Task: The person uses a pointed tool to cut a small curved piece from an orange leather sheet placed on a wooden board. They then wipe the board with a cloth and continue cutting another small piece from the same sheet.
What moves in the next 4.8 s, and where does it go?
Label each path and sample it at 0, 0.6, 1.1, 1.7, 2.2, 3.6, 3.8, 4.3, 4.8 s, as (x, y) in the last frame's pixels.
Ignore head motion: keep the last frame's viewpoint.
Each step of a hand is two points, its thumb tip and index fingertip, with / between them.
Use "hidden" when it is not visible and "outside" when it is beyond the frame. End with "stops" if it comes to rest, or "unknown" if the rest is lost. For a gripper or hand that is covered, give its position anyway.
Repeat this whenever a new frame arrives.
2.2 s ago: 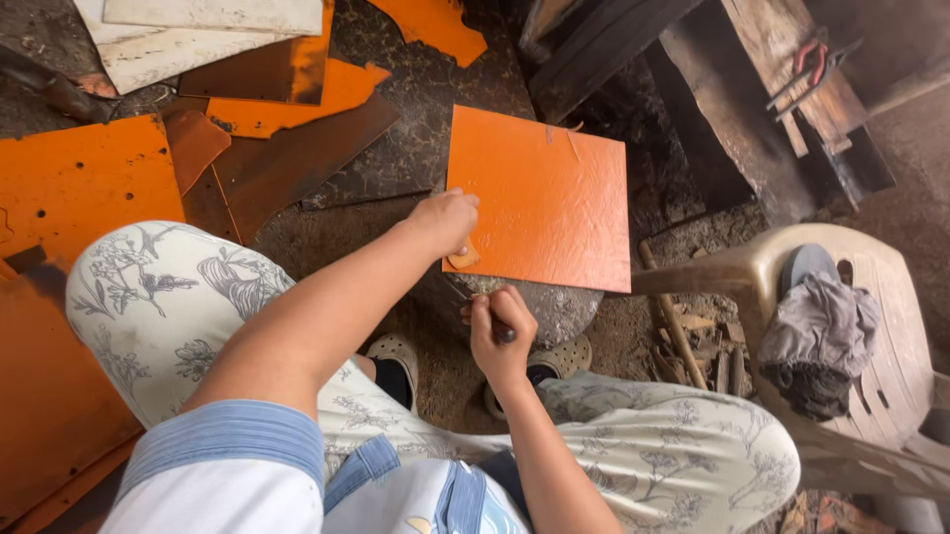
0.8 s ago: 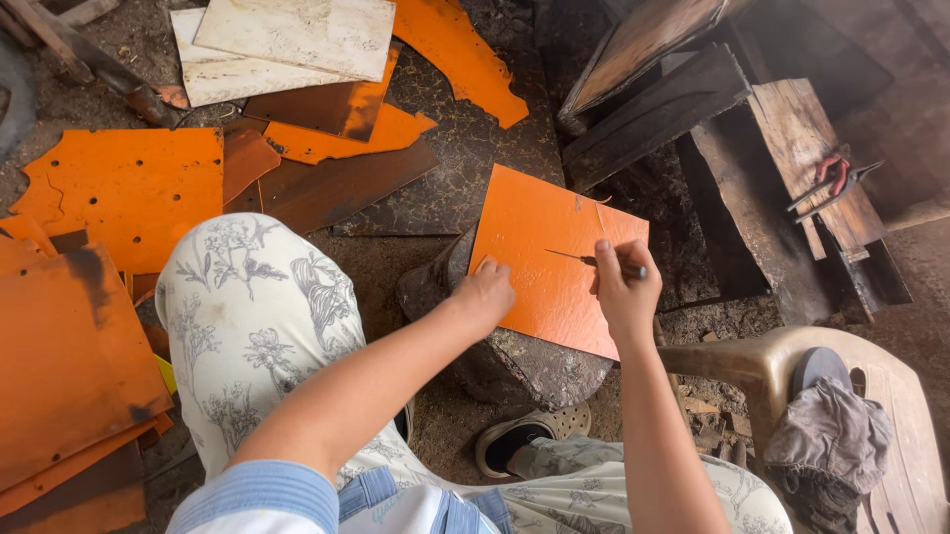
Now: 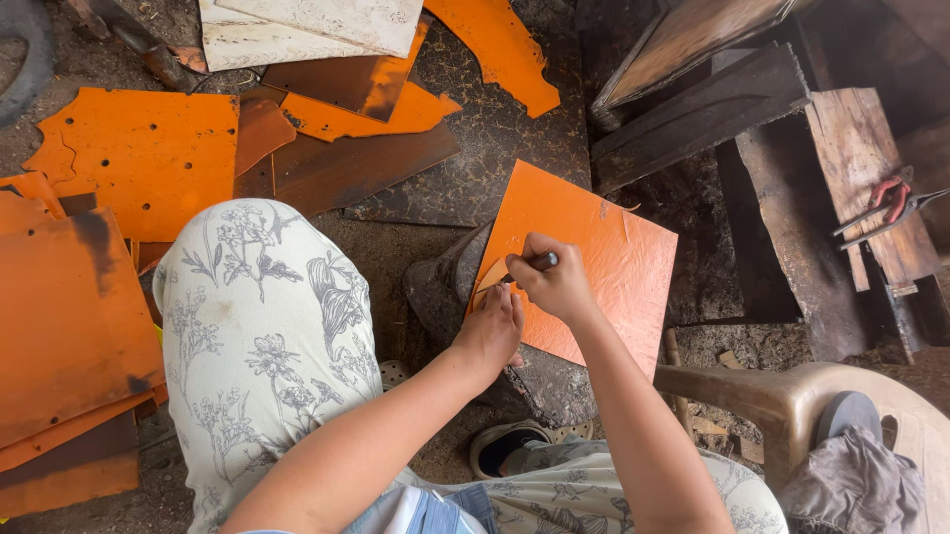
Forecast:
pointed awl with dark handle: (522, 270) (530, 248) (541, 247) (680, 282) (748, 336) (722, 349) (687, 332) (646, 294) (602, 280)
small curved orange template piece: (491, 283) (486, 283) (484, 280) (491, 288) (533, 264) (540, 298) stops
left hand: (514, 366)/(511, 290) (509, 366)/(503, 292) (504, 363)/(496, 292) (497, 281)/(483, 234) (540, 271)/(538, 259) (533, 322)/(544, 270) (535, 327)/(543, 267) (533, 310)/(546, 281) (525, 334)/(537, 292)
right hand: (512, 259)/(529, 271) (522, 232)/(542, 248) (537, 234)/(554, 252) (669, 281)/(666, 277) (741, 337)/(737, 330) (705, 349)/(715, 341) (672, 336)/(682, 324) (645, 285)/(641, 293) (597, 268)/(599, 285)

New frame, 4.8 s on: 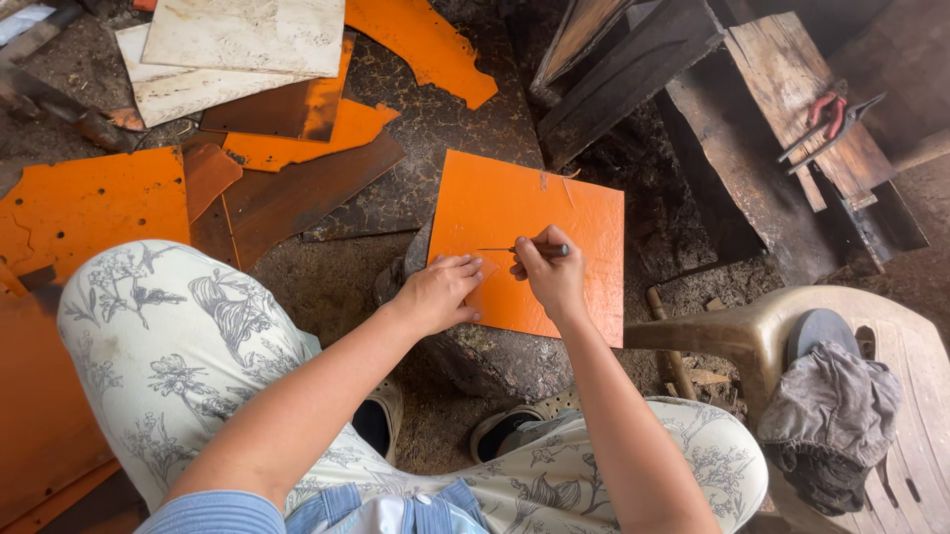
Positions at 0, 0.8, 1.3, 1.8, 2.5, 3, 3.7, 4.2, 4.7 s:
pointed awl with dark handle: (528, 249) (538, 265) (524, 294) (500, 309) (509, 349) (466, 385) (465, 335) (491, 344) (518, 345)
small curved orange template piece: (478, 276) (477, 277) (477, 281) (472, 282) (470, 288) (469, 272) (466, 291) (469, 299) (476, 299)
left hand: (473, 318)/(477, 275) (471, 320)/(475, 277) (468, 319)/(472, 279) (465, 316)/(469, 273) (466, 307)/(465, 271) (463, 301)/(454, 278) (466, 263)/(470, 262) (467, 272)/(467, 273) (460, 286)/(460, 286)
right hand: (521, 239)/(528, 254) (530, 255)/(543, 273) (519, 280)/(527, 301) (497, 295)/(504, 319) (508, 334)/(509, 351) (451, 354)/(456, 381) (454, 314)/(464, 341) (483, 329)/(499, 353) (493, 336)/(499, 333)

